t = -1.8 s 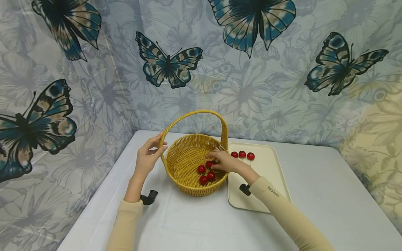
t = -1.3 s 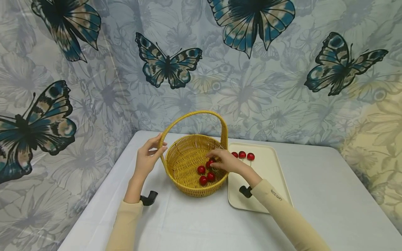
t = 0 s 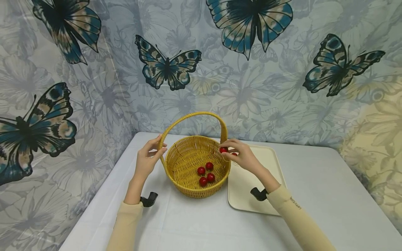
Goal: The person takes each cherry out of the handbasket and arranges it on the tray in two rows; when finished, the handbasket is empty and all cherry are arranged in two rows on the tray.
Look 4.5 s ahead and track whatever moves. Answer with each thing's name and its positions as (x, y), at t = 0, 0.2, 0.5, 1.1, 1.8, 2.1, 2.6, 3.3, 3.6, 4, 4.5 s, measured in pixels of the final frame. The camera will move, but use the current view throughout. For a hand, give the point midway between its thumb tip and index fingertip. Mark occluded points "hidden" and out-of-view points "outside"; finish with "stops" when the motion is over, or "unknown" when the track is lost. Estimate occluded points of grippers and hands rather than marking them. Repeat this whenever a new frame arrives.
red cherry: (224, 150) (228, 149) (234, 148) (248, 150) (258, 155) (259, 157) stops
right hand: (227, 151) (232, 150) (239, 150) (252, 152) (262, 155) (263, 157) (263, 158) (258, 150) (251, 148) (238, 151) (221, 158)

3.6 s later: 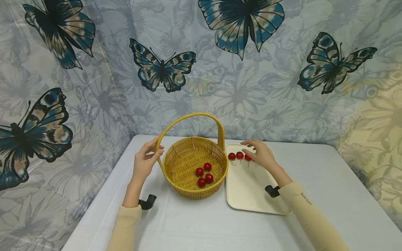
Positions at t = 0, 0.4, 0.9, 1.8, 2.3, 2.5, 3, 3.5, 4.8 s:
red cherry: (207, 167) (207, 167) (207, 167) (207, 167) (207, 167) (207, 167) (206, 165) (205, 159) (220, 151)
right hand: (247, 148) (234, 151) (218, 158) (210, 164) (210, 167) (210, 168) (210, 166) (210, 160) (226, 151)

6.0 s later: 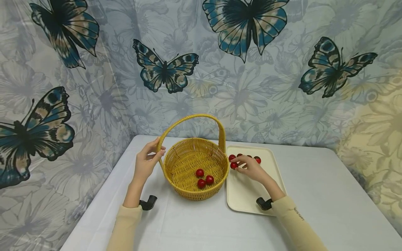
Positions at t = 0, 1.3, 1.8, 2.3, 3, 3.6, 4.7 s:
right hand: (239, 165) (240, 170) (237, 169) (238, 164) (224, 162) (208, 169) (205, 175)

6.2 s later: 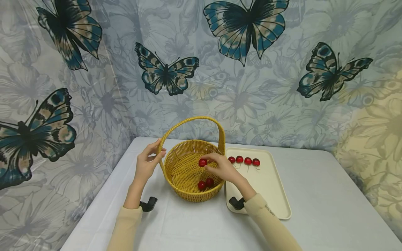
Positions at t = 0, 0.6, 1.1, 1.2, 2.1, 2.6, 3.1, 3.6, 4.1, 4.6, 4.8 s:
red cherry: (203, 162) (212, 161) (221, 161) (224, 161) (240, 167) (241, 172) stops
right hand: (208, 163) (218, 162) (226, 163) (229, 163) (247, 168) (247, 172) (248, 172) (246, 168) (231, 167) (218, 171) (215, 174)

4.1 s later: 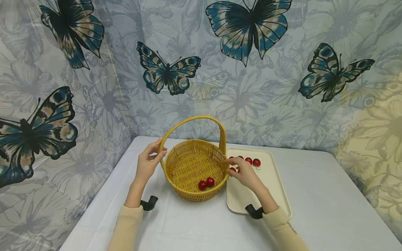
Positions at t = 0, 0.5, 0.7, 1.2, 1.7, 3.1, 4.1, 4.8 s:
red cherry: (210, 182) (210, 182) (210, 182) (210, 182) (210, 181) (210, 169) (226, 163) (242, 162)
right hand: (231, 167) (219, 171) (215, 174) (213, 179) (213, 182) (213, 171) (228, 164) (246, 162)

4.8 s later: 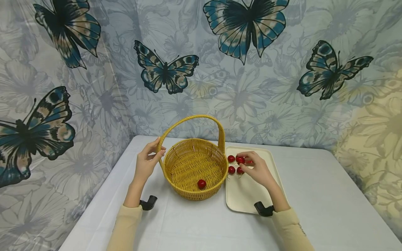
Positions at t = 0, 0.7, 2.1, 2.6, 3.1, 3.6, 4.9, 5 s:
red cherry: (241, 160) (249, 166) (248, 173) stops
right hand: (244, 160) (254, 165) (255, 171) (255, 170) (252, 166) (240, 166) (210, 177) (209, 178)

